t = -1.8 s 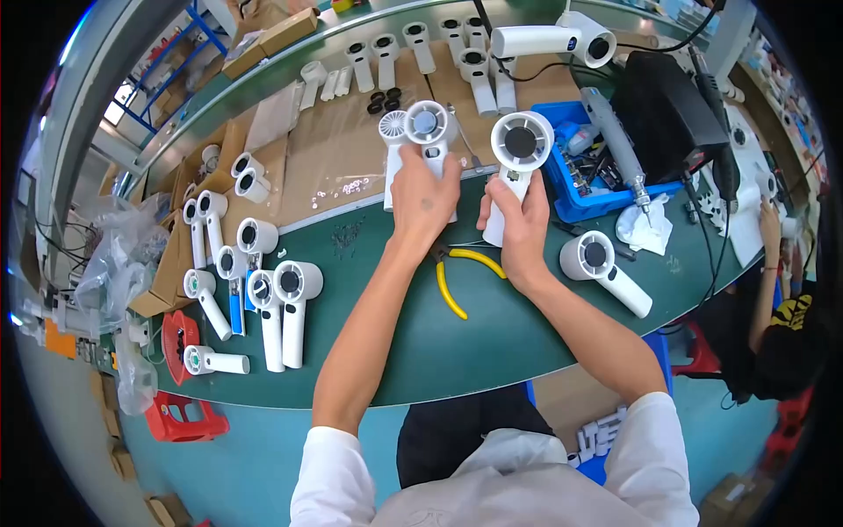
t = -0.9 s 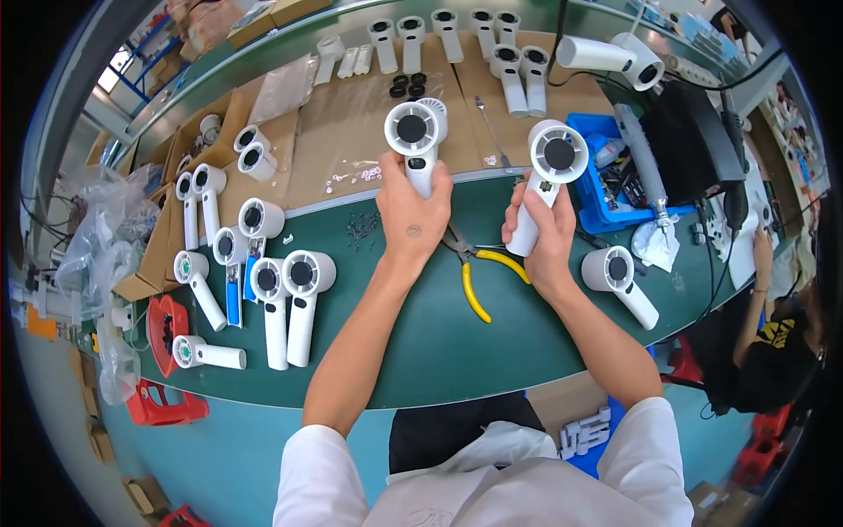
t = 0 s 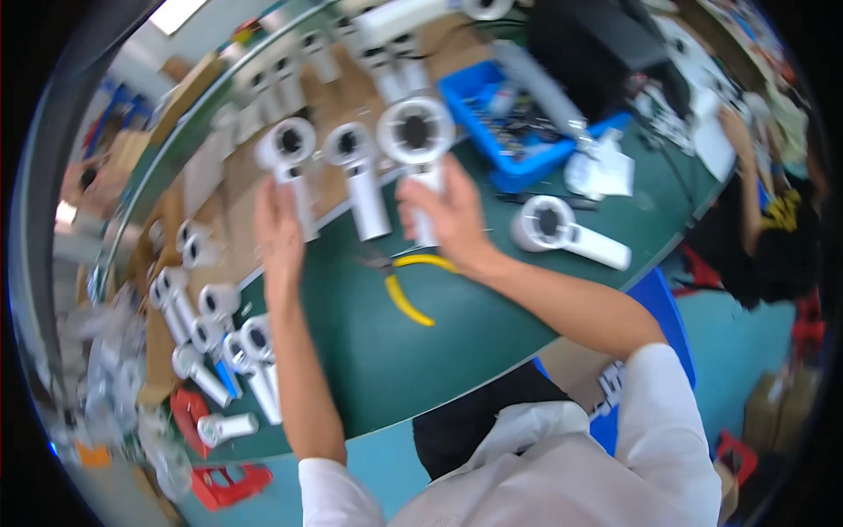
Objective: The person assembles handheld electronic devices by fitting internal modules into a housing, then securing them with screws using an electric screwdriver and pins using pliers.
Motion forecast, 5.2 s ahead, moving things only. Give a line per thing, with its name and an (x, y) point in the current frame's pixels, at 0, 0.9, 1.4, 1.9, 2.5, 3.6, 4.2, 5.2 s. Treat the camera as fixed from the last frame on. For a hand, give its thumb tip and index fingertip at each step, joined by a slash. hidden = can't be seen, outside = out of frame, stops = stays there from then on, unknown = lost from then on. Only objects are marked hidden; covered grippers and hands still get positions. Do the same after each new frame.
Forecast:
white handheld fan without display cover: (421, 166) (434, 163) (418, 174) (388, 338) (487, 337) (402, 178) (404, 176) (414, 166)
white handheld fan with display: (291, 171) (289, 223) (306, 186) (306, 179) stops
white handheld fan with display: (569, 233) (569, 233) (569, 233) (569, 233) (462, 198) (331, 225) (332, 227) (344, 228)
left hand: (283, 187)/(275, 179) (322, 214)/(292, 215) (328, 182)/(304, 190) (488, 255)/(481, 232) (488, 271)/(472, 254) (353, 230)/(317, 219) (355, 231)/(324, 221) (366, 234)/(337, 220)
right hand: (405, 187)/(406, 168) (419, 178)/(414, 158) (405, 195)/(401, 174) (402, 389)/(400, 333) (491, 424)/(471, 345) (425, 165)/(390, 186) (426, 166)/(381, 177) (434, 156)/(392, 166)

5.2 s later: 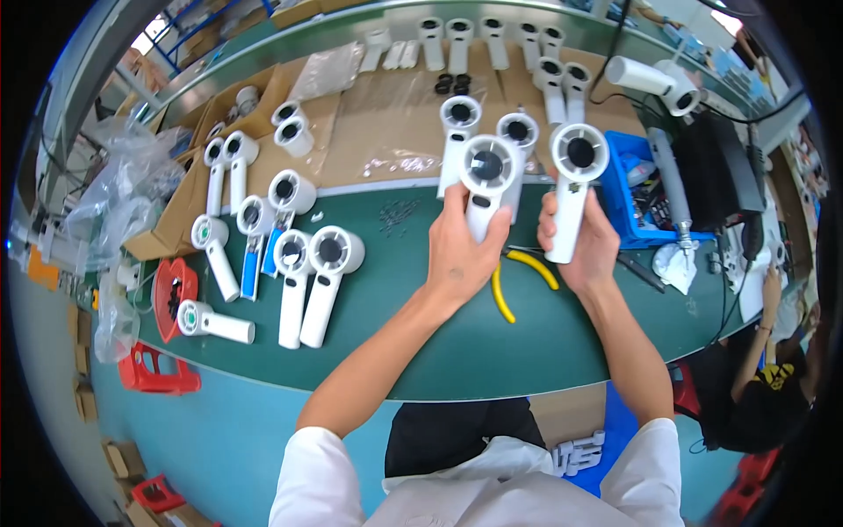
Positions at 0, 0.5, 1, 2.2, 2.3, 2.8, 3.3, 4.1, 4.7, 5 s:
white handheld fan without display cover: (573, 186) (578, 194) (617, 185) (615, 184) (616, 183) (619, 185) (619, 182) (604, 174) (593, 170) (590, 175)
white handheld fan with display: (518, 148) (518, 148) (514, 155) (505, 161) (505, 161) (504, 155) (514, 148) stops
white handheld fan with display: (456, 140) (456, 140) (456, 140) (458, 140) (457, 139) (462, 141) (462, 141) (457, 133) (443, 125) (465, 122)
white handheld fan with display: (482, 198) (521, 229) (570, 227) (572, 224) (572, 223) (574, 225) (574, 223) (555, 218) (544, 207) (536, 208)
left hand: (506, 215)/(482, 187) (541, 261)/(513, 213) (529, 169)/(499, 161) (470, 147)/(443, 146) (471, 147)/(442, 145) (526, 174)/(492, 159) (528, 170)/(503, 155) (470, 152)/(454, 142) (452, 139)/(424, 126) (513, 211)/(510, 199)
right hand: (594, 189)/(554, 173) (566, 207)/(557, 185) (614, 190)/(579, 182) (614, 187)/(580, 180) (614, 187)/(580, 180) (619, 188)/(585, 179) (618, 186)/(585, 177) (595, 182)/(579, 172) (590, 177)/(570, 152) (584, 180)/(575, 154)

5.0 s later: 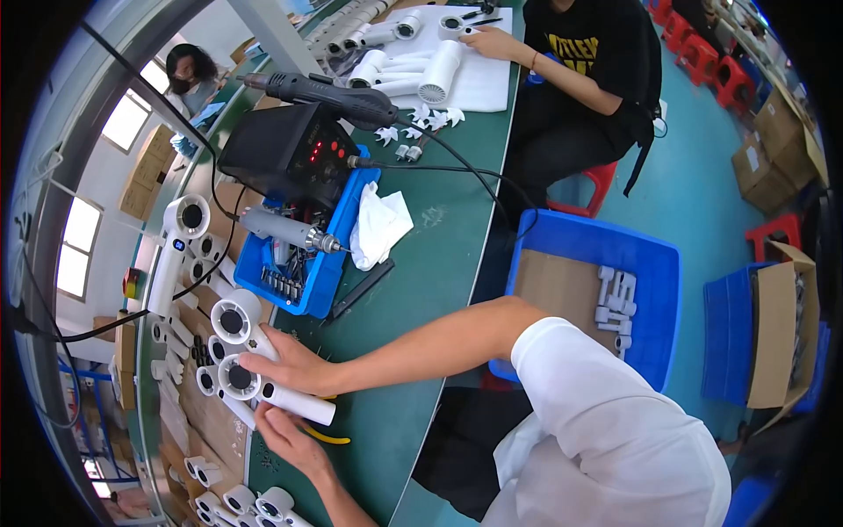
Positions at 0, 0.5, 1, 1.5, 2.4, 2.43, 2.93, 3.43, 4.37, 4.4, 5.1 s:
white handheld fan without display cover: (250, 337) (253, 353) (267, 369) (267, 379) (270, 377) (270, 377) (264, 368) (254, 332) stops
white handheld fan with display: (269, 390) (245, 421) (257, 418) (259, 423) (260, 421) (260, 422) (258, 427) (230, 417) (219, 399) stops
left hand: (266, 410)/(266, 395) (260, 418)/(256, 414) (268, 408)/(261, 412) (271, 411)/(260, 414) (271, 411)/(259, 417) (271, 411)/(258, 417) (266, 415)/(256, 418) (244, 411)/(242, 414) (240, 436)/(227, 438) (245, 458)/(234, 460) (300, 523)/outside
right hand: (244, 360)/(237, 338) (255, 336)/(258, 376) (268, 360)/(259, 378) (266, 369)/(260, 388) (267, 369)/(262, 386) (267, 368)/(261, 385) (263, 357)/(255, 378) (256, 339)/(263, 342) (269, 347)/(269, 322) stops

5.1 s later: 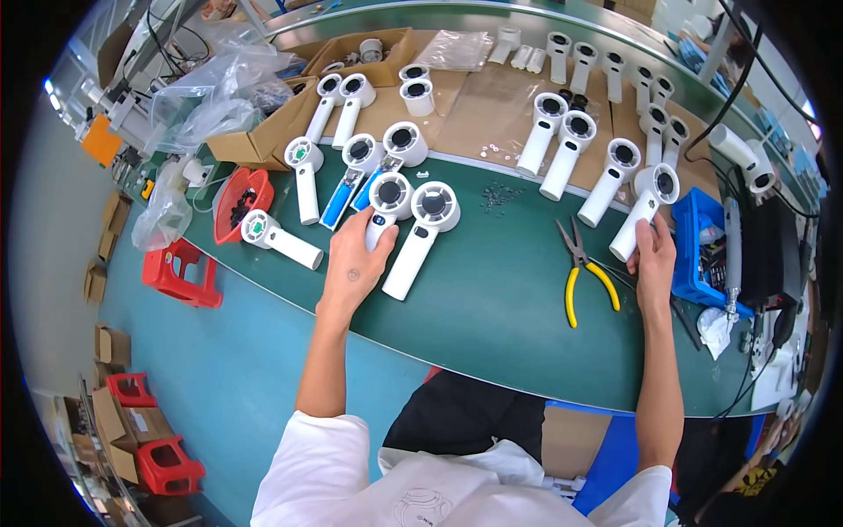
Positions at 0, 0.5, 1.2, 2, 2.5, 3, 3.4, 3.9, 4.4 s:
white handheld fan without display cover: (647, 207) (651, 208) (661, 210) (658, 210) (660, 208) (658, 210) (655, 208) (652, 210) (594, 235)
left hand: (393, 231)/(373, 212) (438, 241)/(414, 224) (445, 256)/(420, 225) (396, 238)/(372, 215) (395, 235)/(372, 213) (394, 237)/(373, 210) (435, 250)/(416, 221) (480, 250)/(469, 217) (586, 220)/(593, 214)
right hand: (642, 220)/(645, 210) (649, 221)/(651, 210) (658, 225)/(659, 213) (657, 225)/(659, 213) (658, 224)/(659, 211) (655, 226)/(657, 213) (651, 223)/(652, 208) (653, 233)/(646, 211) (627, 246)/(595, 228)

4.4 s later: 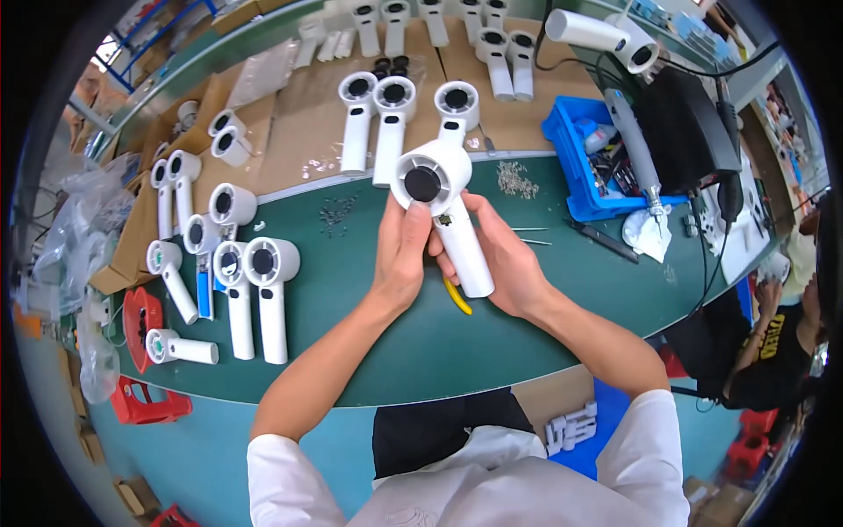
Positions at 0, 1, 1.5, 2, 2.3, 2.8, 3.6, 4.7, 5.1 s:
white handheld fan without display cover: (443, 211) (453, 224) stops
left hand: (418, 204)/(437, 185) (432, 214)/(420, 176) (435, 215)/(423, 178) (436, 215)/(425, 178) (436, 215)/(423, 177) (437, 216)/(424, 178) (418, 209)/(426, 185) (431, 219)/(417, 174) (433, 220)/(417, 172)
right hand: (487, 204)/(444, 199) (445, 254)/(432, 230) (445, 253)/(432, 229) (446, 251)/(434, 227) (445, 254)/(433, 228) (445, 253)/(433, 228) (461, 242)/(429, 225) (455, 248)/(429, 227) (456, 248)/(430, 227)

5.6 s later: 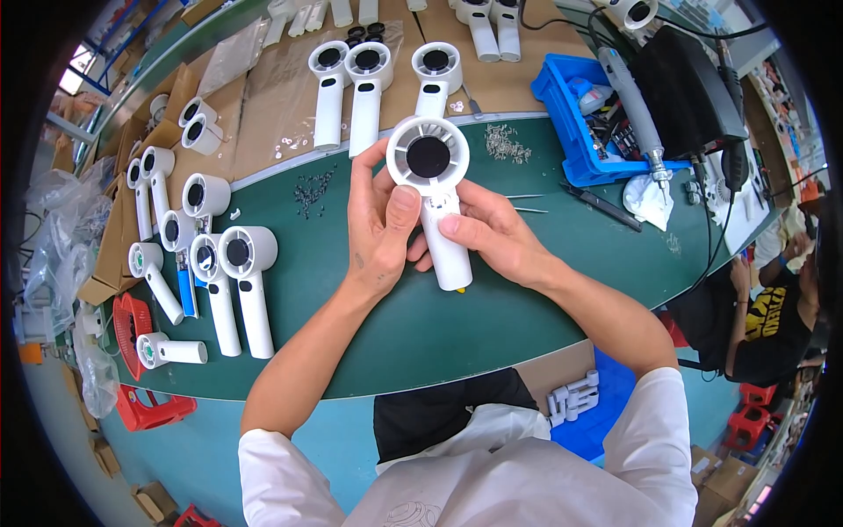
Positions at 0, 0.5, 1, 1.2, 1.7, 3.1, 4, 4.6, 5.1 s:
white handheld fan without display cover: (437, 195) (445, 198) (443, 197) (442, 198) (472, 163) (468, 169) (434, 117) (446, 125) (450, 194)
left hand: (413, 190)/(395, 140) (421, 192)/(401, 143) (420, 187)/(407, 142) (419, 186)/(406, 141) (412, 180)/(400, 140) (445, 198)/(449, 185) (415, 331)/(408, 310) (405, 320)/(403, 313) (413, 304)/(413, 297)
right hand: (444, 219)/(414, 197) (434, 232)/(420, 203) (433, 229)/(420, 201) (431, 229)/(419, 200) (494, 158)/(439, 167) (463, 201)/(445, 164) (426, 167)/(422, 137) (437, 170)/(436, 128) (435, 222)/(425, 181)

